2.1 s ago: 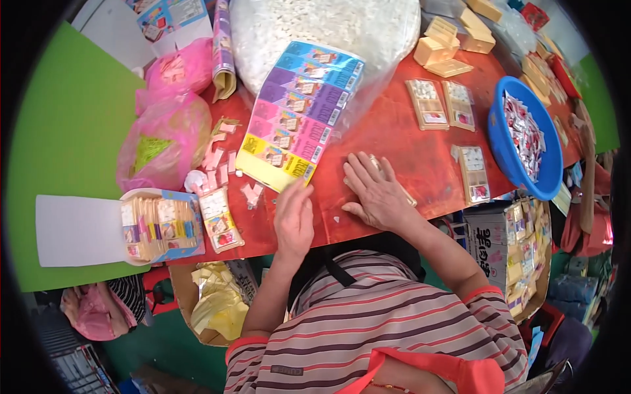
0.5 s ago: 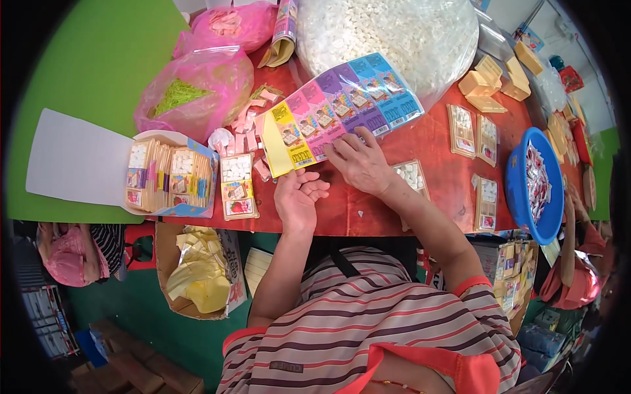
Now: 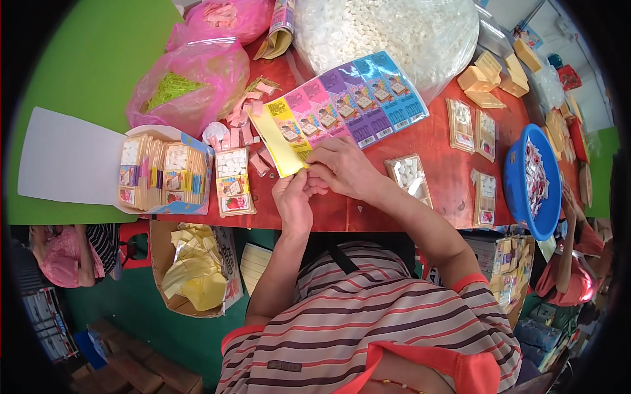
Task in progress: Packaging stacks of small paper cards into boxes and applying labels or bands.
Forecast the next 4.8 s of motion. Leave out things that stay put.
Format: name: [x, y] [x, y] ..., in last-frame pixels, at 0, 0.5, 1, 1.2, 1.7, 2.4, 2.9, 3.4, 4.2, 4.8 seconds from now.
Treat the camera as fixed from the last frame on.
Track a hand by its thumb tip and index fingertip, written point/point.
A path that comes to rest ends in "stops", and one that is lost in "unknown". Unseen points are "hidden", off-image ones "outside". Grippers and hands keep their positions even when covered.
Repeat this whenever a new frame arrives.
multicolored sticker label sheet: [337, 111] [340, 112] [340, 114] [340, 115] [340, 114] [349, 120] stops
yellow sticker label strip: [290, 131] [294, 136] [295, 141] [294, 143] [324, 123] [439, 167] [411, 203] [401, 222] [401, 196] [397, 198]
left hand: [300, 169]/[311, 165] [309, 169]/[320, 166] [308, 172]/[319, 168] [309, 173]/[319, 166] [301, 176]/[315, 172] [356, 211]/[345, 181] [394, 197]/[408, 190] [371, 219]/[379, 211] [374, 202]/[369, 199] [403, 238]/[407, 197]
right hand: [317, 170]/[314, 162] [322, 167]/[322, 164] [318, 172]/[321, 166] [318, 173]/[321, 167] [343, 111]/[338, 114] [467, 156]/[456, 156] [437, 208]/[436, 194] [428, 225]/[431, 220] [414, 187]/[420, 186] [413, 188]/[418, 186]

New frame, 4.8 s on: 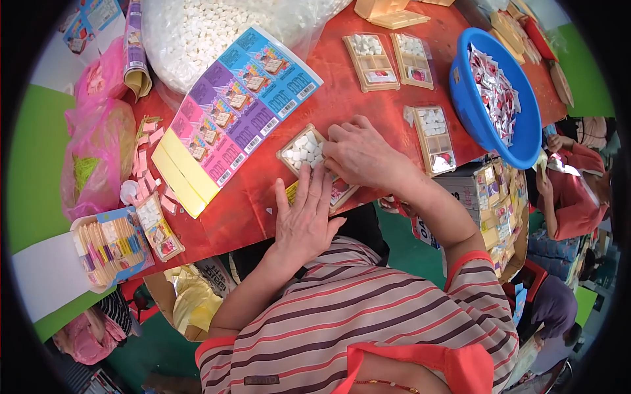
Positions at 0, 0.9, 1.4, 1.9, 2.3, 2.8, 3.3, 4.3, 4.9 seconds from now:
tan plastic candy tray: [317, 167] [329, 183] [338, 187] [337, 175] [329, 188] [307, 184] [306, 228] [299, 195] [301, 190]
yellow sticker label strip: [314, 180] [339, 184] [346, 189] [346, 189] [336, 198] [321, 197] [318, 220] [314, 201] [311, 198]
left hand: [341, 220]/[326, 175] [340, 229]/[335, 186] [342, 235]/[344, 195] [330, 203]/[323, 171] [314, 192]/[313, 166] [295, 194]/[299, 175] [280, 218]/[294, 213] [276, 195]/[303, 163] [301, 209]/[307, 173]
right hand: [331, 160]/[338, 155] [318, 147]/[324, 137] [340, 159]/[327, 138] [356, 153]/[348, 130] [344, 163]/[333, 137] [357, 184]/[352, 161] [342, 221]/[344, 214] [320, 221]/[321, 216] [315, 208]/[317, 203]

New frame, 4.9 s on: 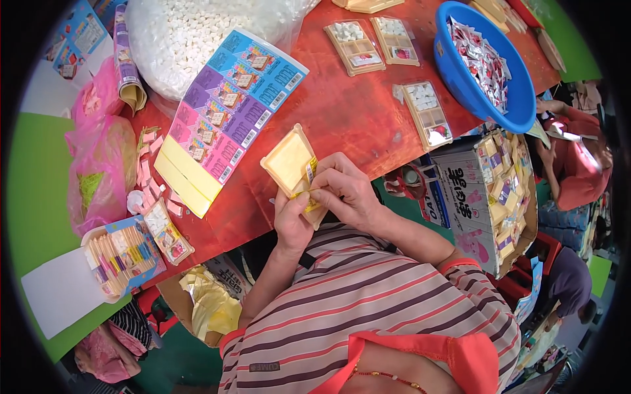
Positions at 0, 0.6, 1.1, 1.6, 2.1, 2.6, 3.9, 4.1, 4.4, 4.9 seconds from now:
tan plastic candy tray: [299, 175] [298, 176] [299, 177] [308, 176] [309, 175] [308, 167] [301, 144] [298, 145] [288, 148] [299, 157]
yellow sticker label strip: [311, 184] [308, 185] [307, 195] [310, 191] [308, 186] [305, 181] [312, 158] [308, 152] [297, 156] [307, 165]
left hand: [301, 195]/[305, 161] [295, 191]/[303, 161] [294, 192]/[302, 160] [297, 183]/[304, 164] [311, 183]/[307, 162] [310, 172]/[303, 155] [288, 158]/[298, 128] [299, 155]/[300, 126] [284, 151]/[295, 131] [291, 164]/[297, 139]
right hand: [316, 193]/[317, 187] [327, 182]/[319, 171] [337, 166]/[335, 156] [337, 176]/[340, 173] [334, 178]/[338, 174] [340, 169]/[344, 167] [322, 187]/[317, 152] [321, 190]/[313, 158] [320, 217]/[304, 191] [313, 156]/[309, 147]

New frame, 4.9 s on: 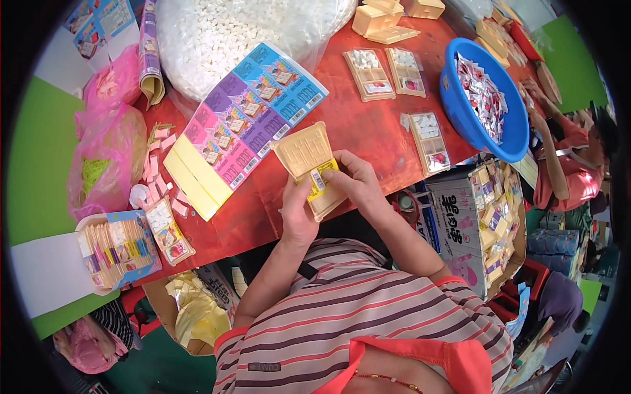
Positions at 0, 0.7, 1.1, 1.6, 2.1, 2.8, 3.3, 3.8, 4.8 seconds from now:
tan plastic candy tray: [312, 171] [306, 179] [316, 183] [320, 177] [322, 173] [325, 171] [321, 173] [325, 168] [328, 168]
yellow sticker label strip: [318, 179] [308, 186] [317, 191] [309, 189] [312, 184] [295, 182] [286, 175] [302, 175] [306, 173]
left hand: [304, 177]/[310, 154] [296, 185]/[301, 177] [305, 191]/[311, 181] [301, 197]/[304, 190] [307, 192]/[308, 176] [297, 183]/[307, 171] [284, 177]/[296, 170] [303, 178]/[296, 158] [335, 195]/[304, 156]
right hand: [326, 172]/[321, 162] [317, 177]/[309, 171] [327, 160]/[312, 153] [335, 154]/[320, 148] [334, 153]/[320, 148] [336, 158]/[326, 146] [327, 168]/[326, 145] [327, 165]/[329, 143] [329, 164]/[325, 140]

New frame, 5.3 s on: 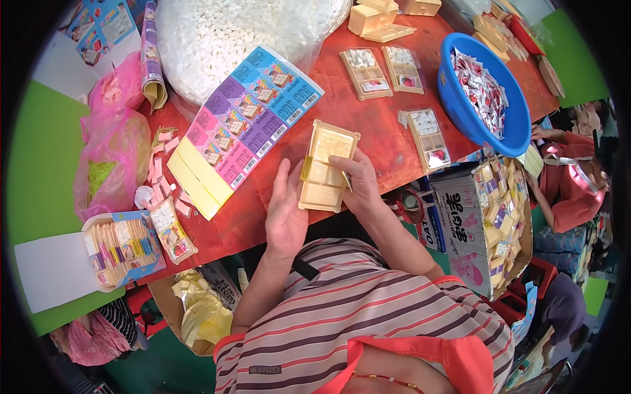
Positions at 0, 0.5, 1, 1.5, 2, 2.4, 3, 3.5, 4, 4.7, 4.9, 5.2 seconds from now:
tan plastic candy tray: [327, 166] [324, 165] [319, 165] [306, 153] [327, 202] [332, 213] [332, 213] [327, 214] stops
yellow sticker label strip: [307, 168] [296, 175] [292, 170] [281, 167] [315, 187] [319, 200] [322, 203] [316, 203] [320, 202] [321, 213] stops
left hand: [289, 189]/[289, 159] [299, 187]/[302, 170] [291, 183]/[296, 169] [280, 178]/[278, 162] [308, 199]/[316, 186] [308, 204]/[320, 193] [309, 203]/[320, 195] [309, 201]/[315, 194] [309, 201]/[314, 194] [311, 206]/[316, 199] [312, 206]/[316, 200] [319, 213]/[319, 196]
right hand: [332, 159]/[327, 139] [332, 159]/[330, 142] [338, 157]/[332, 138] [356, 163]/[356, 143] [334, 189]/[316, 165] [338, 206]/[331, 198] [351, 220]/[340, 208] [347, 219]/[325, 203] [355, 229]/[337, 217] [332, 222]/[330, 217] [333, 216]/[331, 211] [332, 212]/[331, 206]

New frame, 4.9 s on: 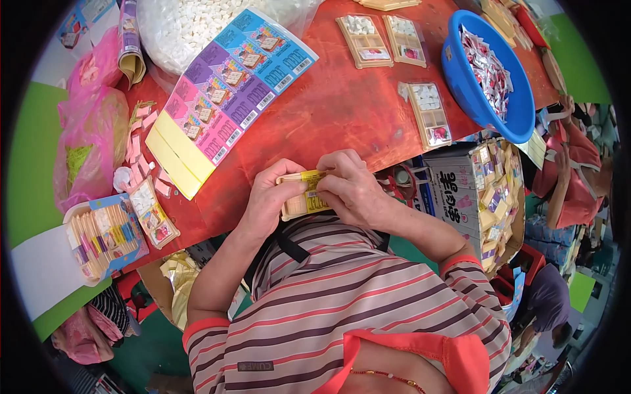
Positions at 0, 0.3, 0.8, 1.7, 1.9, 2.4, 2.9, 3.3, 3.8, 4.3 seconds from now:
tan plastic candy tray: [315, 192] [317, 188] [315, 189] [321, 191] [309, 171] [322, 176] [325, 162] [329, 160] [310, 156] [199, 181]
yellow sticker label strip: [313, 190] [313, 186] [313, 188] [318, 187] [314, 175] [320, 184] [324, 167] [328, 167] [272, 182] [216, 198]
left hand: [302, 183]/[306, 176] [309, 191]/[310, 171] [305, 191]/[305, 172] [307, 195]/[309, 180] [303, 175]/[302, 160] [307, 214]/[313, 184] [320, 204]/[317, 163] [319, 199]/[309, 151] [337, 195]/[322, 152] [239, 202]/[204, 173]
right hand: [325, 194]/[323, 189] [324, 190]/[322, 183] [328, 183]/[320, 157] [328, 196]/[333, 180] [331, 166]/[325, 156] [336, 198]/[329, 177] [317, 197]/[322, 136] [343, 161]/[342, 118] [334, 145]/[325, 116] [321, 134]/[313, 106]

